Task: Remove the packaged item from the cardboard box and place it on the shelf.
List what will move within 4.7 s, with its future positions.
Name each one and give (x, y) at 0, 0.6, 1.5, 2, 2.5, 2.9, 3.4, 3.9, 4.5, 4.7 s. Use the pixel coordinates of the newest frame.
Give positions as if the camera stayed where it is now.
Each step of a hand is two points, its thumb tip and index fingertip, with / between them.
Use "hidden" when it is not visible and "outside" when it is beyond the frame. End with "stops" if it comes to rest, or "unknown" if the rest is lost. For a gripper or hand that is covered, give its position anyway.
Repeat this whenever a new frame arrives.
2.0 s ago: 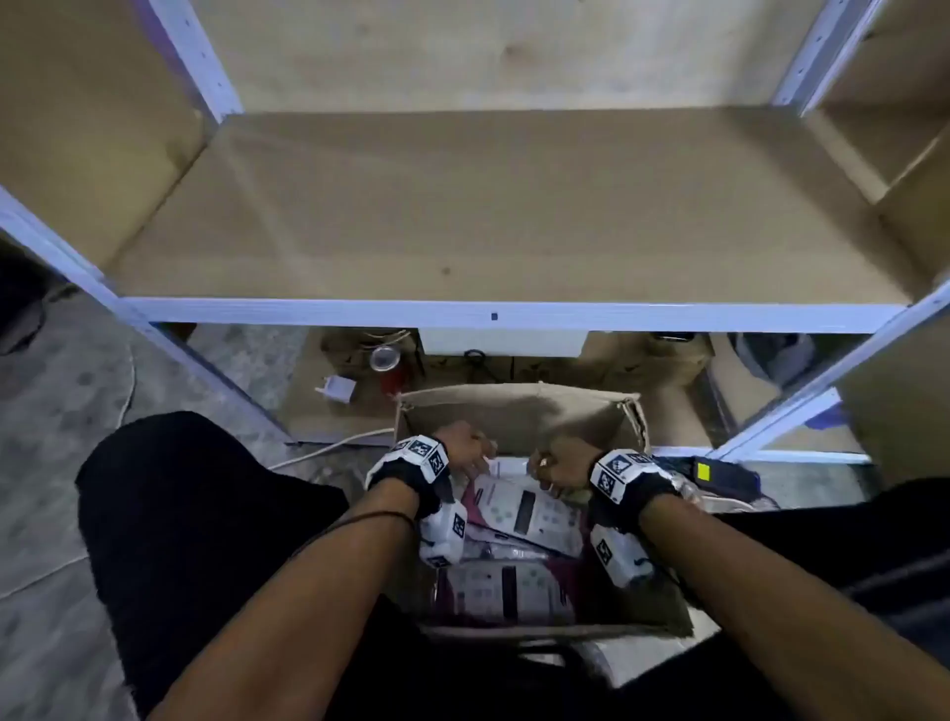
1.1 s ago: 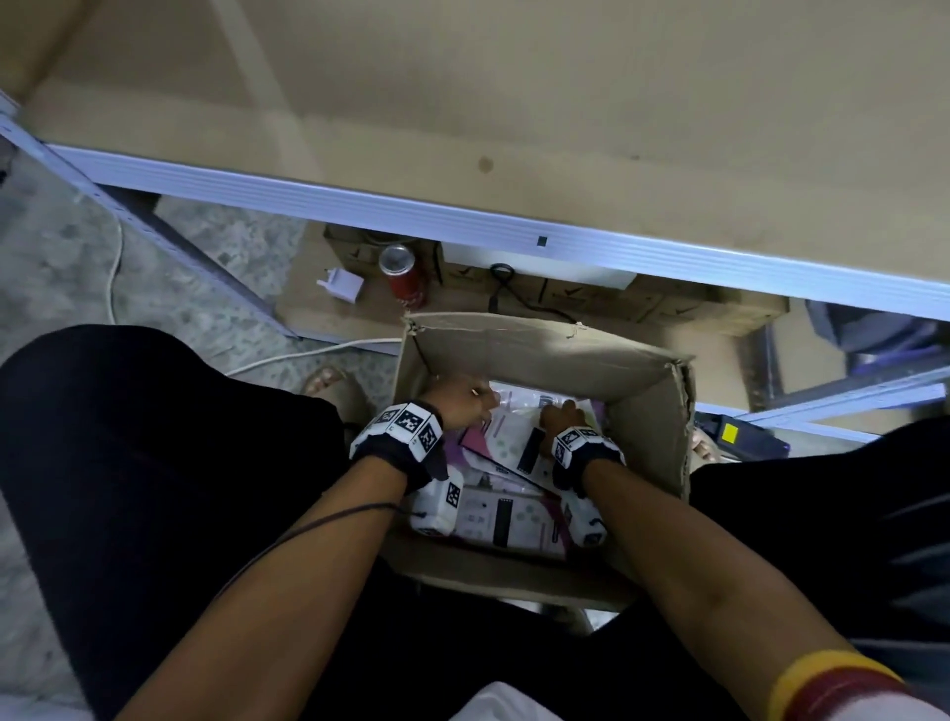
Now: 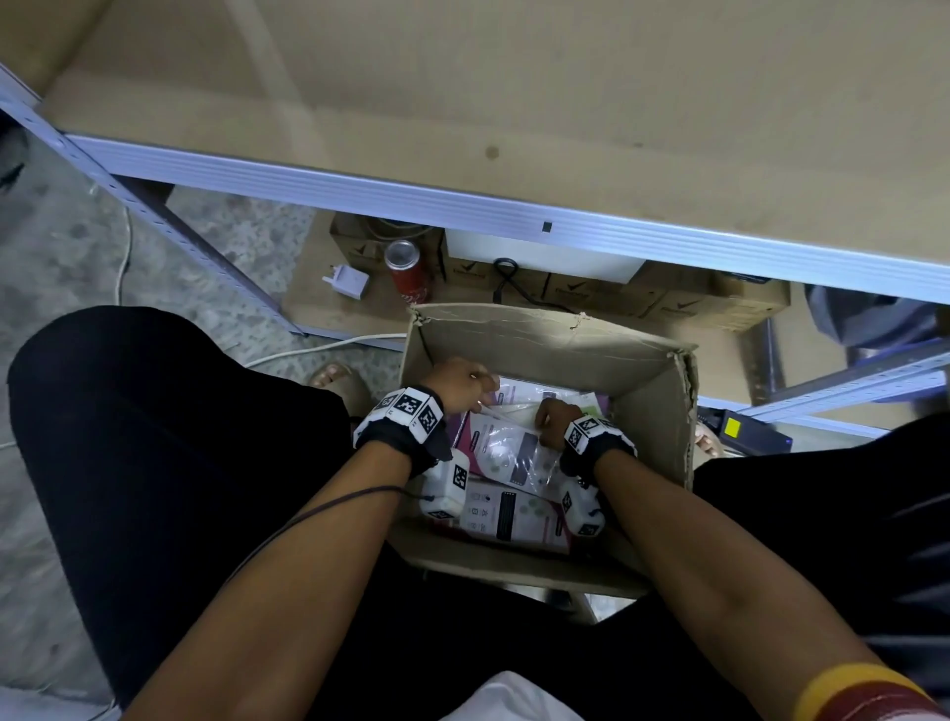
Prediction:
pink and white packet: (514, 452) (529, 441) (560, 407) (562, 390) (562, 382) (559, 386) (554, 388) (594, 402) (838, 274) (788, 225)
pink and white packet bunch: (508, 514) (508, 514) (508, 514) (525, 494) (538, 455) (533, 459) (518, 462) (528, 468) (558, 300) (537, 172)
left hand: (493, 379)/(494, 387) (481, 403)/(480, 414) (492, 505)/(488, 476) (505, 459)/(507, 458) (505, 421)/(508, 425) (507, 432)/(506, 428) (504, 422)/(508, 432) (541, 403)/(528, 407) (505, 197)/(492, 219) (450, 109)/(453, 152)
right hand: (549, 435)/(544, 422) (552, 424)/(557, 423) (597, 396)/(594, 391) (606, 380)/(597, 379) (605, 374)/(597, 373) (599, 374)/(593, 373) (604, 375)/(591, 368) (638, 372)/(619, 363) (886, 240)/(904, 221) (842, 206)/(876, 205)

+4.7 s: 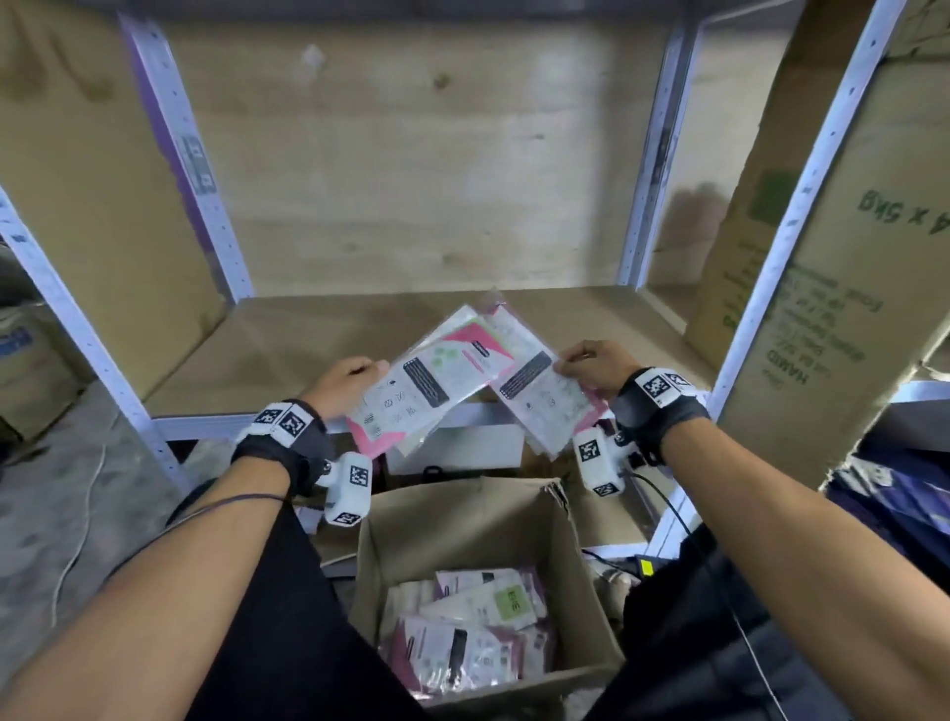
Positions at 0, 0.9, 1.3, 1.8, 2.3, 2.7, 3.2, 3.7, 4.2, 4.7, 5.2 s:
pink and white packet: (531, 379) (446, 345) (381, 330) (329, 321) (334, 330) stops
pink and white packet bunch: (429, 382) (387, 351) (326, 335) (278, 325) (276, 328) (276, 328) (276, 328) (276, 328) hidden hidden hidden
pink and white packet: (453, 656) (453, 656) (453, 656) (453, 656) (453, 656) (453, 656) (453, 656) (453, 656) (453, 656) (453, 656) (466, 641)
left hand: (387, 364)/(389, 382) (384, 364)/(371, 369) (324, 343)/(309, 349) (272, 331)/(259, 331) (320, 332)/(320, 330) (417, 451)/(421, 463) (459, 563)/(455, 580) (436, 587)/(430, 600) (426, 583)/(412, 601) (420, 588)/(411, 611) (418, 596)/(411, 614)
right hand: (555, 372)/(563, 368) (461, 353)/(470, 344) (391, 337)/(406, 333) (344, 323)/(355, 325) (392, 348)/(388, 348) (496, 464)/(490, 472) (516, 544)/(507, 559) (484, 615)/(484, 613) (481, 646)/(475, 606) (481, 632)/(480, 615) (486, 620)/(490, 610)

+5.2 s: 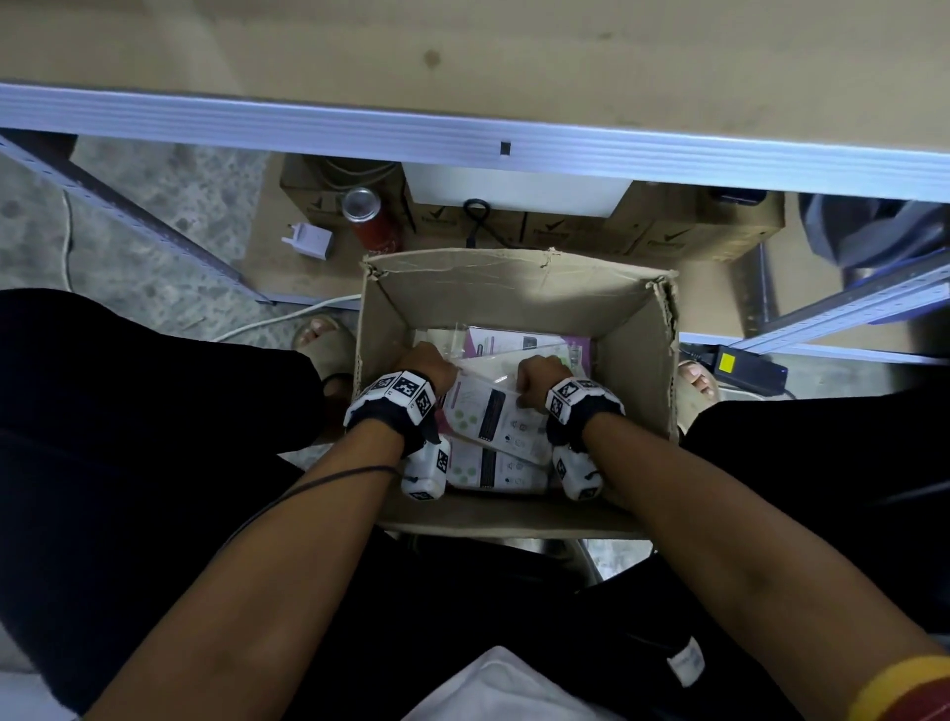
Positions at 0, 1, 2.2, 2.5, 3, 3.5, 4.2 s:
pink and white packet: (494, 416) (535, 393) (568, 373) (569, 365) (567, 359) (563, 366) (611, 377)
pink and white packet: (490, 468) hidden (500, 450) (500, 393) (505, 396) (487, 394) (445, 391)
left hand: (445, 368)/(435, 384) (510, 414)/(511, 414) (489, 422)/(490, 405) (492, 363)/(495, 363) (493, 364)/(492, 363) (477, 373)/(467, 367) (451, 345)/(439, 335)
right hand: (520, 402)/(526, 390) (578, 389)/(582, 398) (606, 366)/(596, 356) (613, 362)/(602, 347) (609, 361)/(599, 340) (609, 356)/(600, 341) (672, 359)/(671, 342)

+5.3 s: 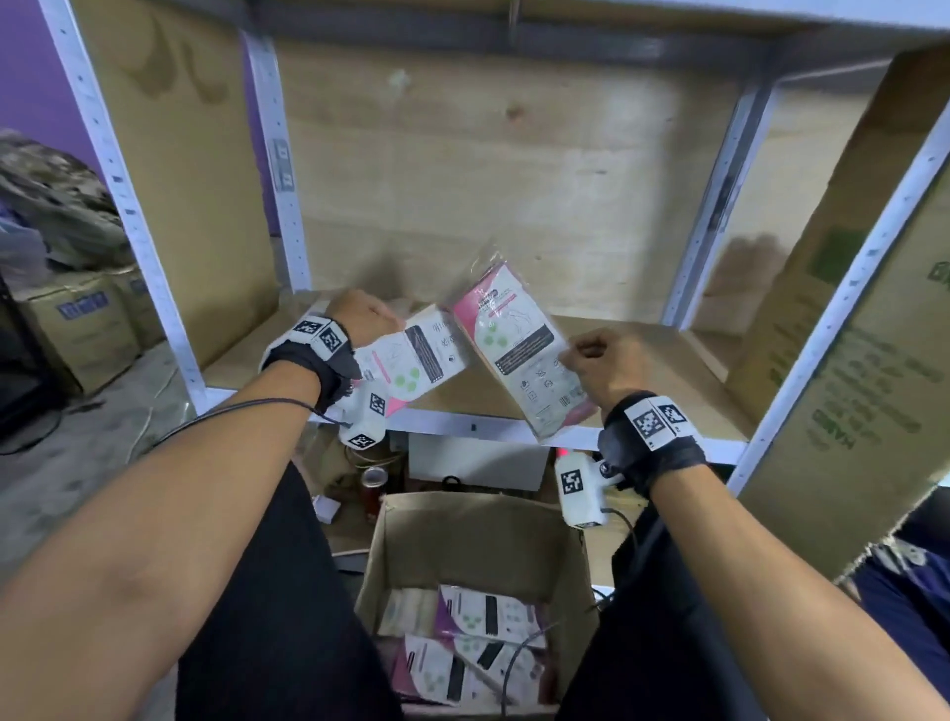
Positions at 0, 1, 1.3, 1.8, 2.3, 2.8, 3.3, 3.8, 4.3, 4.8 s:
pink and white packet: (521, 349) (389, 307) (375, 312) (375, 321) (375, 321) (375, 321) (375, 321) hidden hidden hidden
pink and white packet: (411, 358) (332, 306) (326, 316) (323, 319) (323, 319) (323, 319) (323, 319) hidden hidden hidden
purple and white packet: (490, 614) (490, 614) (490, 614) (490, 614) (490, 614) (490, 614) (490, 614) (490, 614) (490, 614) (474, 649)
left hand: (402, 327)/(397, 328) (307, 296)/(296, 304) (307, 298)/(290, 313) (338, 289)/(334, 290) (431, 419)/(430, 427) (470, 541)/(468, 553) (446, 581)/(440, 590) (431, 598)/(418, 602) (438, 603)/(421, 608) (433, 612)/(418, 619)
right hand: (564, 356)/(567, 347) (405, 322)/(407, 323) (385, 321)/(393, 327) (410, 330)/(410, 330) (485, 442)/(484, 448) (517, 555)/(517, 561) (501, 587)/(506, 597) (498, 625)/(495, 609) (497, 621)/(497, 613) (506, 640)/(507, 629)

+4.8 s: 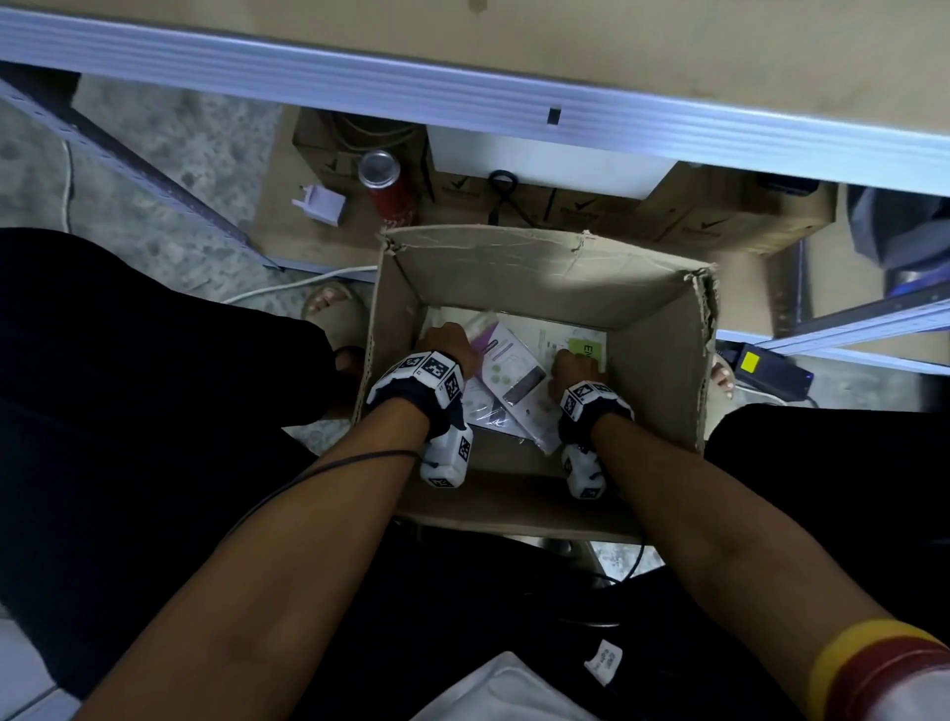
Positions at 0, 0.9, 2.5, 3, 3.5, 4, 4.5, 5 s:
purple and white packet: (520, 384) (525, 402) hidden (494, 422) (466, 369) (450, 337) (463, 328) (489, 360)
cream packet with green label: hidden hidden (543, 379) (534, 389) (529, 377) (504, 406) (522, 411) (560, 393)
left hand: (472, 356)/(455, 356) (470, 379)/(451, 382) unknown
right hand: (558, 382)/(561, 366) (574, 400)/(592, 381) (549, 371)/(562, 355) (541, 377)/(561, 351) (574, 372)/(583, 353) (541, 381)/(541, 380) (545, 388)/(552, 382) (596, 356)/(604, 334)

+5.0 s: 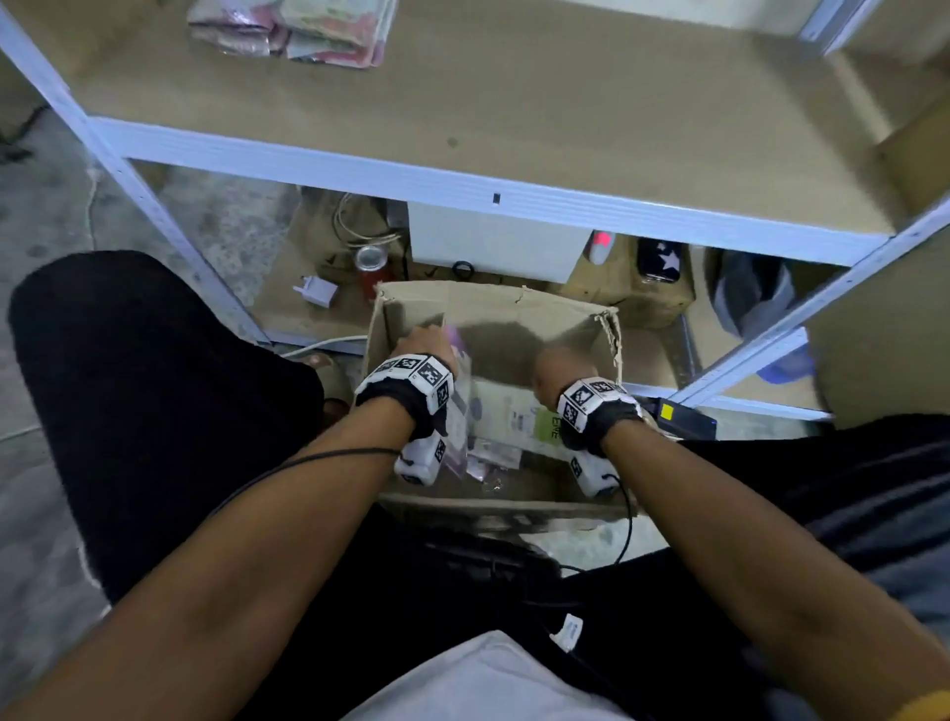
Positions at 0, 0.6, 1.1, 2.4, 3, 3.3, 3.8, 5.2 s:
purple and white packet: (457, 394) (473, 299) (478, 110) (251, 2) (257, 1) outside outside hidden
cream packet with green label: (517, 418) (582, 346) (641, 208) outside outside outside outside hidden
left hand: (443, 359)/(430, 352) (452, 278)/(436, 272) (438, 71)/(440, 56) outside outside outside (481, 218)/(477, 233) (447, 396)/(439, 408)
right hand: (541, 381)/(546, 368) (630, 298)/(639, 316) (729, 176)/(724, 189) outside outside (420, 46)/(421, 38) (597, 246)/(598, 248) (488, 402)/(487, 391)

